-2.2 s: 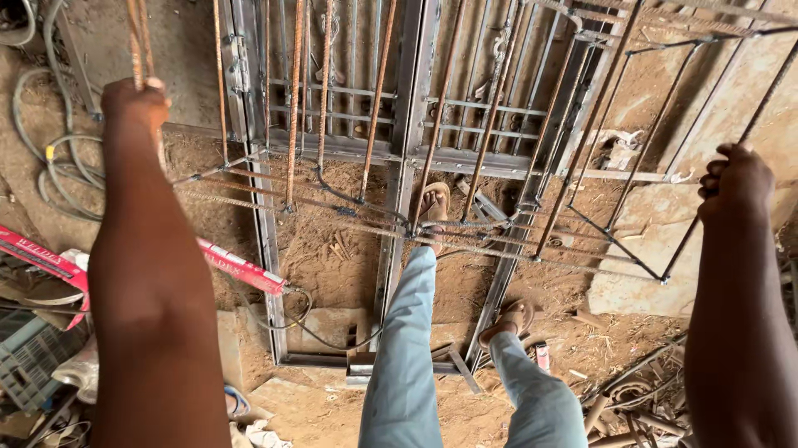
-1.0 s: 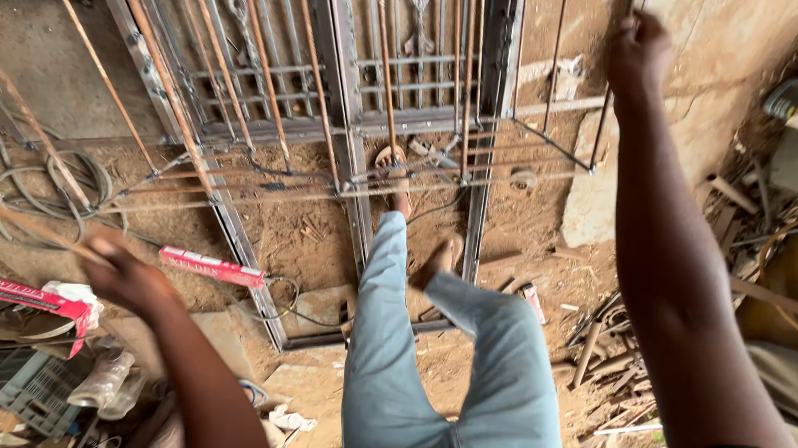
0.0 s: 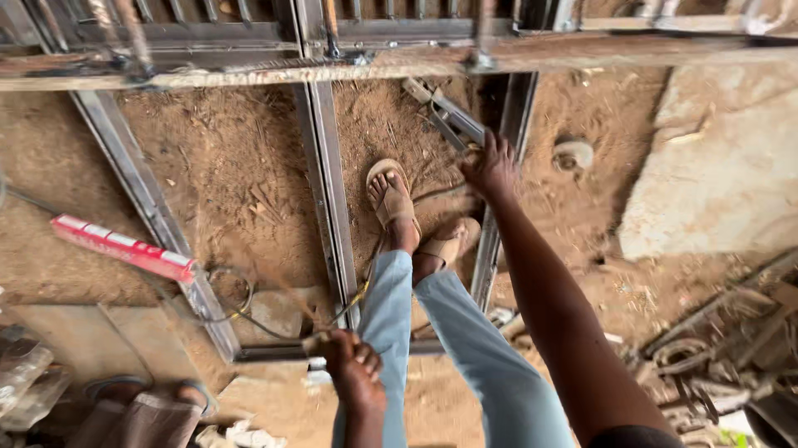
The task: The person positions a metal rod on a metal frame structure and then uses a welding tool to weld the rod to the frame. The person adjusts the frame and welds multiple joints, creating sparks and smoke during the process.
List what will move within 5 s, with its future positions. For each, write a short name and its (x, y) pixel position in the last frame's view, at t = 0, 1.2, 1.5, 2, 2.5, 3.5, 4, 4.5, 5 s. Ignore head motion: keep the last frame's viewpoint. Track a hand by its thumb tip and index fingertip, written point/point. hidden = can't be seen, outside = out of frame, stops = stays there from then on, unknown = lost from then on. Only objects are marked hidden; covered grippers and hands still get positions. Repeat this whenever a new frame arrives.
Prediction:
rusty rebar rod: (274, 280) (433, 75) outside outside outside outside outside outside outside
welding electrode holder with cable: (451, 118) (552, 240) (566, 265) (607, 173) (590, 77) (570, 79) (572, 72) (554, 69) (511, 85)
left hand: (337, 334)/(354, 349) (429, 206)/(429, 223) (415, 117)/(426, 138) (434, 46)/(449, 55) outside/(442, 39) outside/(436, 20) outside/(433, 7) outside outside
right hand: (458, 169)/(488, 132) (512, 240)/(533, 208) (513, 273)/(550, 219) (531, 223)/(604, 159) (513, 152)/(571, 99) (512, 123)/(537, 107) (514, 117)/(538, 99) (501, 106)/(533, 81) (463, 115)/(511, 79)

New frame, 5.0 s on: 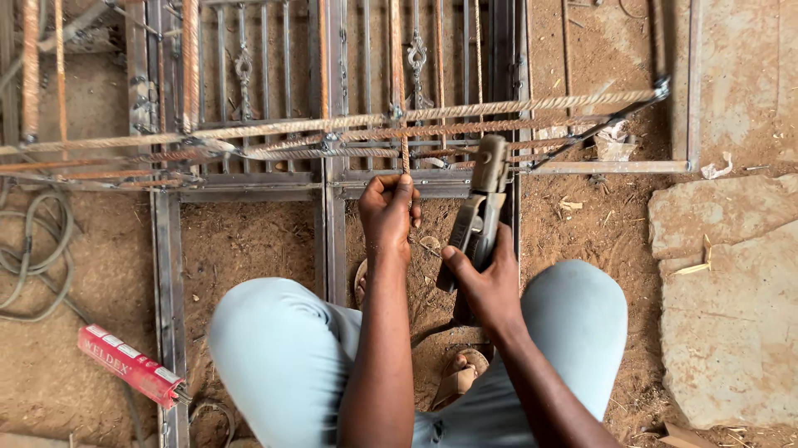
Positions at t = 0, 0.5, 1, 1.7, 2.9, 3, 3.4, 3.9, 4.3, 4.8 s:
rusty rebar rod: (403, 106) (402, 124) (405, 138) (403, 146) (390, 148) (391, 148) (391, 147) (394, 145) (396, 142) (401, 127)
welding electrode holder with cable: (478, 221) (453, 220) (444, 220) (442, 221) (438, 221) (436, 216) (440, 221) (438, 213) (443, 216) (441, 205)
left hand: (407, 178)/(406, 184) (404, 182)/(406, 187) (406, 182)/(404, 193) (403, 186)/(402, 196) (393, 183)/(391, 194) (393, 184)/(392, 194) (395, 184)/(394, 194) (398, 181)/(396, 193) (399, 177)/(396, 190) (401, 174)/(400, 186)
right hand: (446, 252)/(476, 230) (421, 251)/(456, 222) (414, 253)/(452, 228) (411, 257)/(448, 232) (419, 244)/(432, 223) (413, 253)/(441, 225) (422, 245)/(435, 224) (408, 252)/(448, 220) (423, 243)/(438, 219) (414, 244)/(459, 201)

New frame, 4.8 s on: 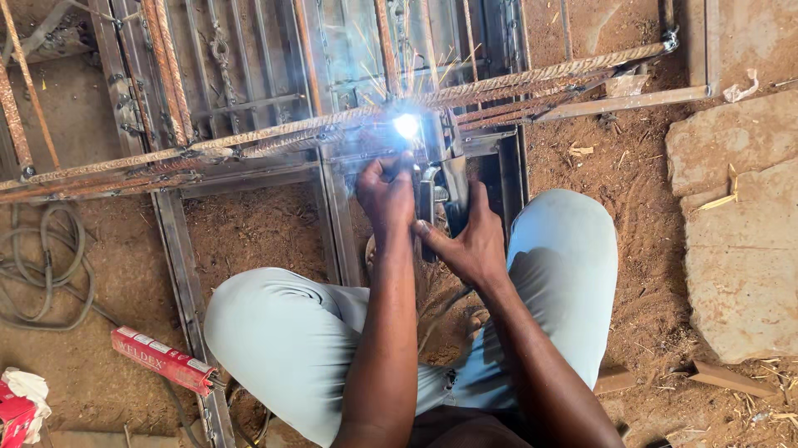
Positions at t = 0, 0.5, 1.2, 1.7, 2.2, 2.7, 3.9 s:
rusty rebar rod: (404, 106) hidden hidden (401, 107) (394, 105) (389, 96) hidden
welding electrode holder with cable: (446, 184) (447, 181) (442, 179) (454, 183) (461, 180) (458, 172) (389, 172)
left hand: (405, 155)/(405, 167) (402, 156)/(397, 161) (399, 148)/(393, 159) (408, 151)/(406, 156) (408, 145)/(408, 156) (413, 155)/(415, 159) (382, 206)/(382, 185)
right hand: (419, 225)/(465, 179) (420, 222)/(462, 183) (415, 222)/(456, 186) (419, 218)/(463, 176) (427, 217)/(467, 183) (437, 213)/(475, 174) (398, 223)/(407, 183)

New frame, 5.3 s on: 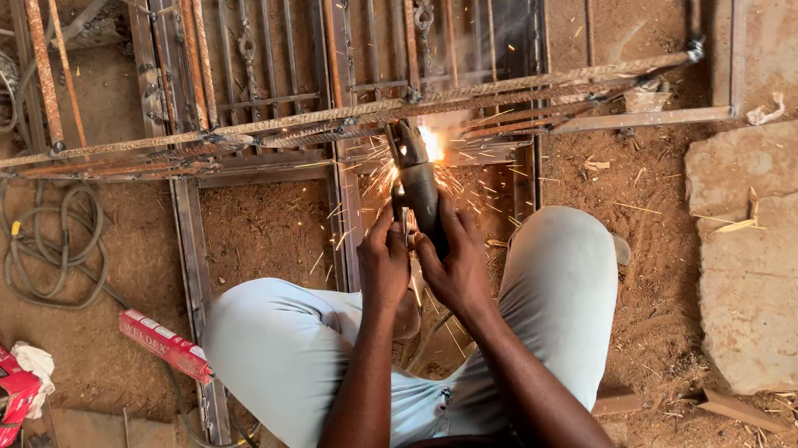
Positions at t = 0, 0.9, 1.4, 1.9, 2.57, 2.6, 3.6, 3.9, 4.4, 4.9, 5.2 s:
welding electrode holder with cable: (418, 187) (438, 195) (431, 199) (433, 201) (424, 192) (424, 192) (444, 204) (447, 197) (449, 190) (502, 243) (495, 169)
left hand: (396, 220)/(396, 197) (418, 220)/(404, 194) (415, 224)/(398, 201) (412, 224)/(401, 222) (401, 223)/(404, 209) (402, 223)/(404, 209) (430, 222)/(410, 199) (421, 220)/(411, 202) (423, 224)/(418, 211) (463, 314)/(463, 290) (436, 325)/(429, 297)
right hand: (420, 238)/(445, 189) (448, 224)/(458, 187) (447, 223)/(452, 190) (449, 221)/(455, 186) (428, 226)/(444, 182) (429, 227)/(444, 183) (464, 223)/(461, 194) (460, 221)/(467, 185) (461, 226)/(472, 191) (478, 270)/(493, 253) (478, 189)/(509, 183)

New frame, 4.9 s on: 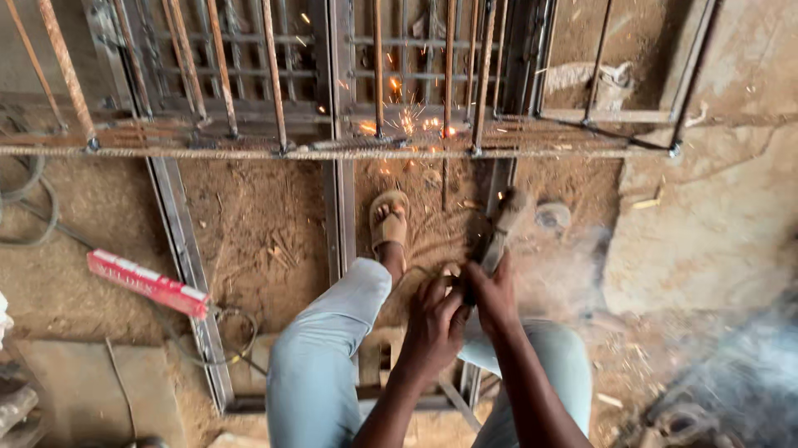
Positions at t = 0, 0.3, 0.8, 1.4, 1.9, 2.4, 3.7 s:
welding electrode holder with cable: (495, 243) (500, 177) (511, 146) (507, 114) (540, 109) (538, 109) (520, 137)
left hand: (459, 308)/(462, 288) (436, 315)/(432, 290) (331, 344)/(335, 329) (218, 343)/(223, 340) (190, 320)/(193, 322) (203, 333)/(203, 334) (228, 327)/(230, 322)
right hand: (471, 265)/(484, 249) (482, 194)/(509, 190) (496, 158)/(515, 163) (500, 131)/(514, 133) (534, 130)/(544, 134) (534, 137)/(547, 136) (518, 159)/(536, 156)

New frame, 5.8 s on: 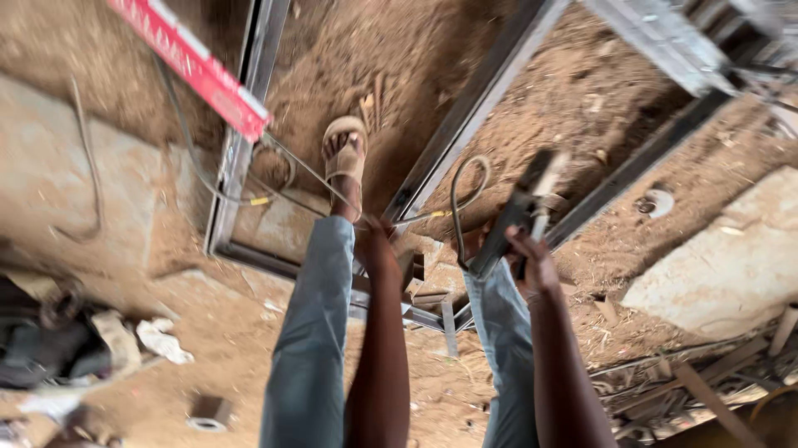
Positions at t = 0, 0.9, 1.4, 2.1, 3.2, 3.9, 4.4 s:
welding electrode holder with cable: (514, 221) (718, 385) outside outside outside outside outside
left hand: (372, 222)/(384, 227) (625, 405)/(618, 387) outside outside unknown
right hand: (507, 228)/(504, 220) (683, 426)/(675, 367) outside outside outside outside outside

